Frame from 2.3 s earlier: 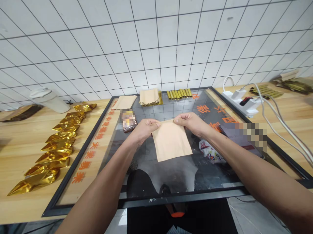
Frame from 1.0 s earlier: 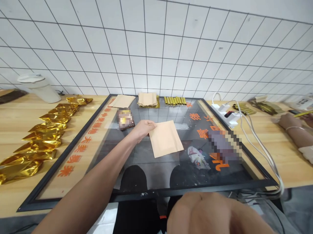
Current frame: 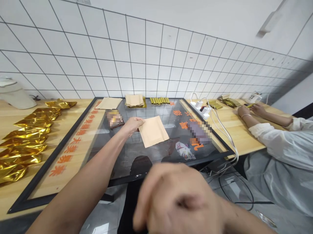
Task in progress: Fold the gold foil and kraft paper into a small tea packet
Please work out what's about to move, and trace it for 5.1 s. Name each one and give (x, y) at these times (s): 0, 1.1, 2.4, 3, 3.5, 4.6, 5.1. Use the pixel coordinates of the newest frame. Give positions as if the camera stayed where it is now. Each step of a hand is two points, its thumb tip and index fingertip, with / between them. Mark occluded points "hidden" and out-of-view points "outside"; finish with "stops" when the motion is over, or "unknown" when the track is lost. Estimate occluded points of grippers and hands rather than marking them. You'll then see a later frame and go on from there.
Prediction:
kraft paper sheet with gold foil backing: (153, 131) (152, 131) (150, 129) (150, 126) (149, 125) (147, 114) (149, 118)
left hand: (149, 122)/(145, 124) (149, 120)/(144, 123) (145, 115)/(141, 119) (149, 119)/(147, 121) (148, 117)/(145, 119) (147, 116)/(143, 122) (138, 114)/(135, 117)

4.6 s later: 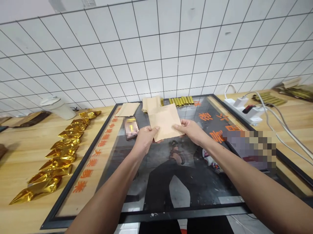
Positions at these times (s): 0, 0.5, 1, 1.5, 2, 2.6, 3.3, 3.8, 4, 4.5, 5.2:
kraft paper sheet with gold foil backing: (165, 122) (167, 127) (175, 141) (173, 138) (172, 137) (172, 134) (169, 135) (169, 136) (171, 137) (170, 137) (170, 133)
left hand: (165, 127)/(161, 132) (154, 123)/(152, 126) (168, 136)/(172, 137) (172, 142)/(176, 136) (177, 143)/(175, 133) (174, 145)/(174, 134) (173, 142)/(173, 129) (167, 139)/(165, 129) (168, 140)/(165, 130) unknown
right hand: (173, 126)/(176, 126) (175, 129)/(181, 130) (180, 133)/(182, 135) (181, 123)/(177, 123) (179, 122)/(175, 121) (159, 140)/(160, 128) (164, 132)/(165, 124) (168, 133)/(168, 126) (171, 135)/(170, 125) (171, 135)/(170, 125) (159, 142)/(159, 130)

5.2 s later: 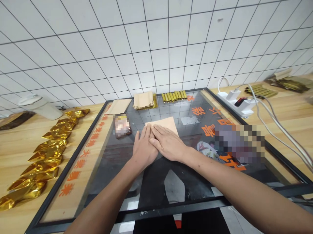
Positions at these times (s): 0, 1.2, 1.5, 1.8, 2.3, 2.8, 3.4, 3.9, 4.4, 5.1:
left hand: (155, 139)/(155, 127) (157, 133)/(161, 124) (158, 133)/(160, 125) (159, 132)/(156, 124) (157, 132)/(154, 124) (162, 129)/(166, 126) (168, 133)/(169, 125) (168, 131)/(168, 124) (168, 128)/(169, 130) (171, 131)/(173, 123)
right hand: (150, 140)/(151, 127) (161, 133)/(161, 124) (162, 132)/(162, 123) (164, 131)/(165, 121) (167, 129)/(167, 120) (166, 129)/(166, 120) (176, 122)/(178, 114) (170, 126)/(164, 122) (176, 119)/(170, 116) (177, 117)/(173, 115)

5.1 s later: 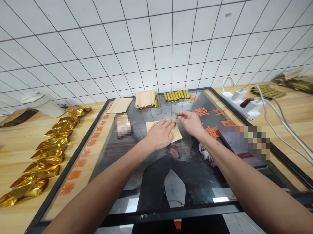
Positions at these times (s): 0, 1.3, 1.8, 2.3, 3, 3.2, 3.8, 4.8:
left hand: (172, 131)/(174, 123) (176, 131)/(176, 131) (175, 131)/(175, 123) (176, 131)/(176, 119) (180, 133)/(173, 119) (178, 134)/(170, 120) (163, 136)/(156, 123) (159, 138)/(158, 124)
right hand: (179, 117)/(175, 115) (178, 117)/(175, 115) (178, 117)/(174, 115) (176, 123)/(170, 116) (176, 124)/(173, 116) (176, 125)/(173, 118) (175, 124)/(173, 120) (151, 137)/(153, 124)

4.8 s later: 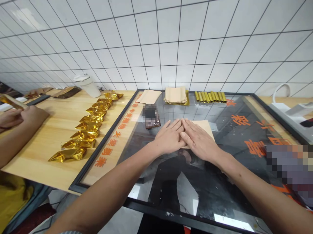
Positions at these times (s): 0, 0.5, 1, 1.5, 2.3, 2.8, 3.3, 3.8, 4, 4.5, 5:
left hand: (187, 137)/(187, 122) (191, 139)/(187, 125) (182, 134)/(185, 132) (182, 138)/(183, 129) (182, 142)/(182, 128) (184, 146)/(183, 129) (192, 139)/(195, 133) (194, 140)/(195, 132) (195, 142)/(196, 130) (195, 142)/(193, 126) (199, 142)/(191, 125)
right hand: (181, 135)/(182, 122) (193, 130)/(192, 119) (197, 128)/(197, 118) (206, 122)/(200, 116) (203, 142)/(197, 128) (203, 144)/(196, 128) (203, 144)/(197, 128) (198, 133)/(193, 134) (197, 134)/(192, 137) (197, 138)/(189, 130) (197, 140)/(189, 128)

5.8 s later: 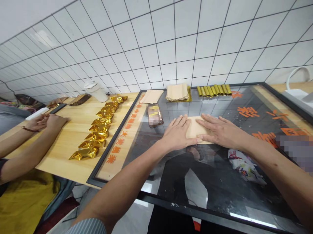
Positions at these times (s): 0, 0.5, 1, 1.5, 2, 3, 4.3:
left hand: (201, 138)/(191, 121) (193, 134)/(193, 127) (194, 138)/(192, 125) (196, 141)/(190, 123) (197, 144)/(190, 123) (195, 137)/(190, 122) (198, 141)/(195, 125)
right hand: (201, 136)/(195, 123) (203, 133)/(200, 119) (208, 133)/(202, 125) (208, 139)/(200, 124) (209, 142)/(201, 124) (198, 134)/(198, 129) (210, 140)/(205, 125)

